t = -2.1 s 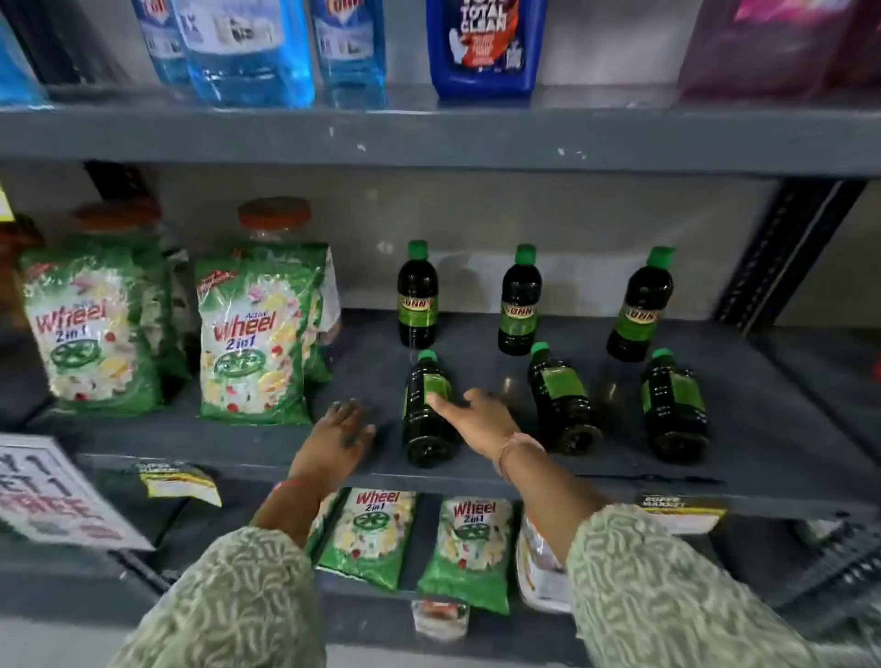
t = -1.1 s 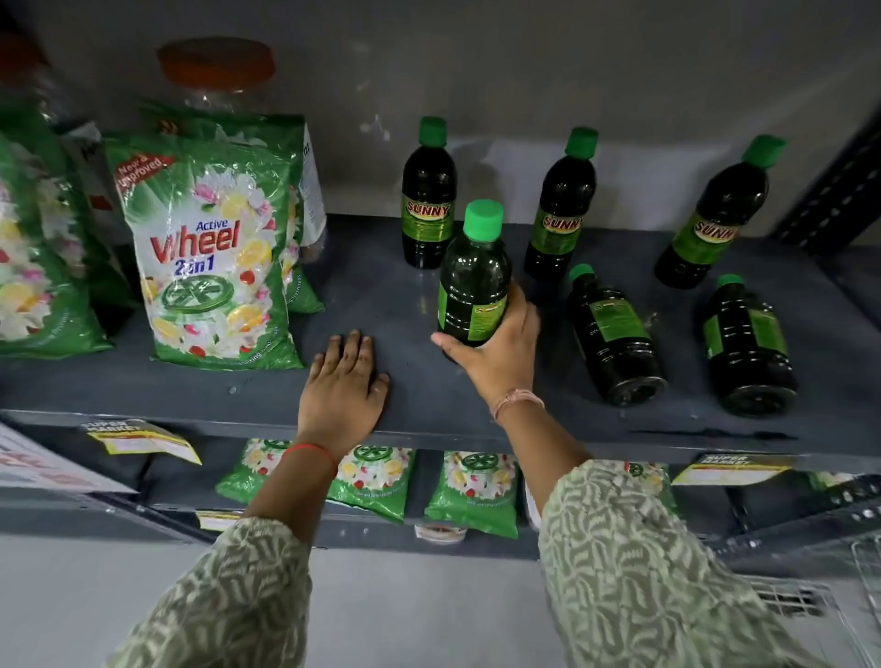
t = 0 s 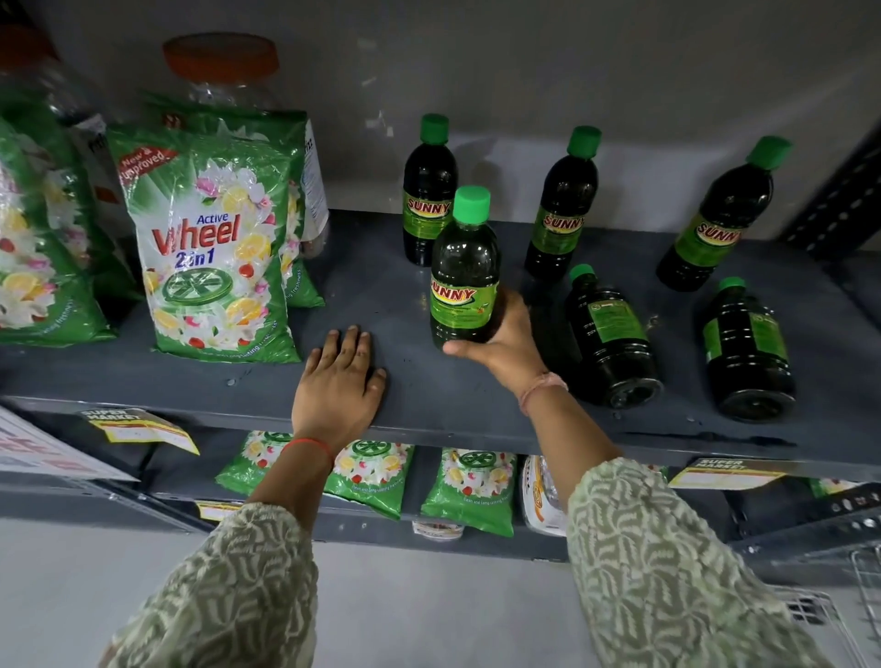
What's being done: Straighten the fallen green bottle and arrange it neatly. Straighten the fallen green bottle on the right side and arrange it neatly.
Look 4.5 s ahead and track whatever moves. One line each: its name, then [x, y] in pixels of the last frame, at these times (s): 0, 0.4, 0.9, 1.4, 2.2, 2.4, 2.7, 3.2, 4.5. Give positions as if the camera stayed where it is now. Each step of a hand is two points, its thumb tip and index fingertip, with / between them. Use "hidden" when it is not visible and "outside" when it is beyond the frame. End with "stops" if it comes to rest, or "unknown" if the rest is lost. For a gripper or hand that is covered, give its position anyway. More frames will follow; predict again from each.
dark Sunny bottle with green cap: [465, 275] [465, 277] [486, 319] [492, 342] stops
dark Sunny bottle with green cap: [611, 337] [611, 337] [611, 337] [611, 337] [594, 295] [599, 302] [600, 301] [598, 304] [608, 354]
left hand: [380, 368]/[365, 328] [380, 368]/[365, 328] [377, 366]/[364, 327] [402, 364]/[383, 329] [403, 365]/[384, 328] [405, 364]/[385, 327] [404, 364]/[385, 327] [405, 365]/[383, 328] [418, 373]/[403, 336]
right hand: [441, 342]/[475, 293] [448, 346]/[485, 293] [458, 389]/[493, 356] [582, 317]/[633, 303] [545, 345]/[615, 303] [534, 341]/[643, 303] [548, 360]/[621, 304] [542, 364]/[603, 315] [730, 325]/[830, 323]

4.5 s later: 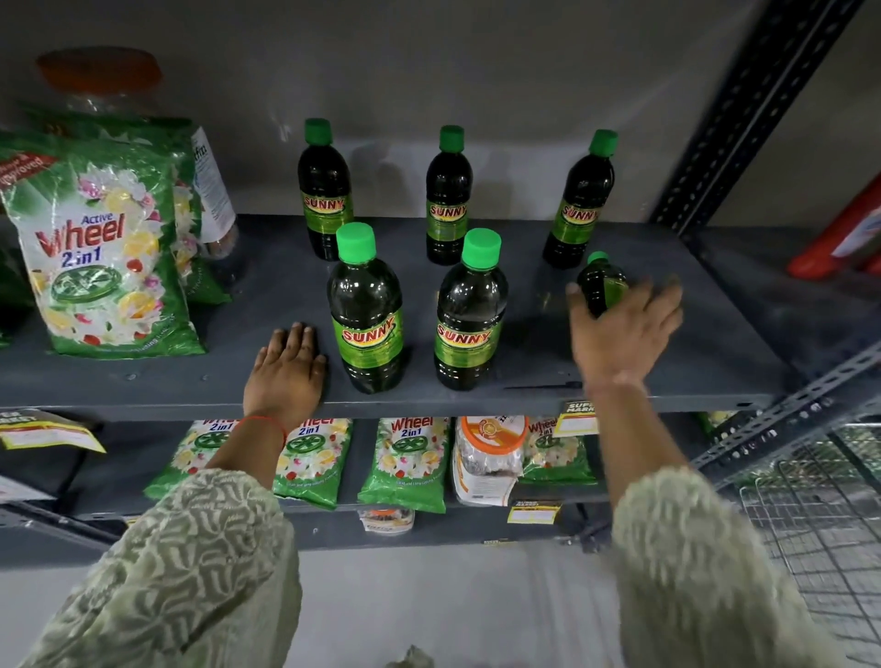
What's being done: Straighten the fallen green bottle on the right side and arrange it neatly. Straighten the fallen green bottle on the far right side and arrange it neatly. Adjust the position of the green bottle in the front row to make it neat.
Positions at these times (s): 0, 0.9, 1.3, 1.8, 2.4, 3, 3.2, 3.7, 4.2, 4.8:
dark Sunny bottle with green cap: [471, 315] [471, 315] [471, 315] [471, 315] [471, 315] [471, 315] [471, 315] [471, 315] [493, 305] [497, 303]
dark Sunny bottle with green cap: [610, 296] [573, 276] [567, 274] [551, 280] [551, 281] [562, 310] [560, 313] [560, 312] [626, 309] [659, 309]
left hand: [319, 354]/[307, 323] [318, 354]/[306, 323] [318, 354]/[305, 322] [319, 353]/[305, 322] [318, 352]/[305, 322] [319, 353]/[305, 323] [318, 353]/[305, 324] [446, 418]/[414, 392] [510, 369]/[474, 335] [435, 386]/[350, 377]
right hand: [570, 284]/[649, 277] [523, 328]/[595, 288] [522, 328]/[571, 299] [532, 333]/[569, 307] [516, 348]/[569, 292] [527, 372]/[562, 336] [529, 374]/[561, 337] [517, 379]/[568, 332] [582, 370]/[626, 334] [510, 391]/[559, 332]

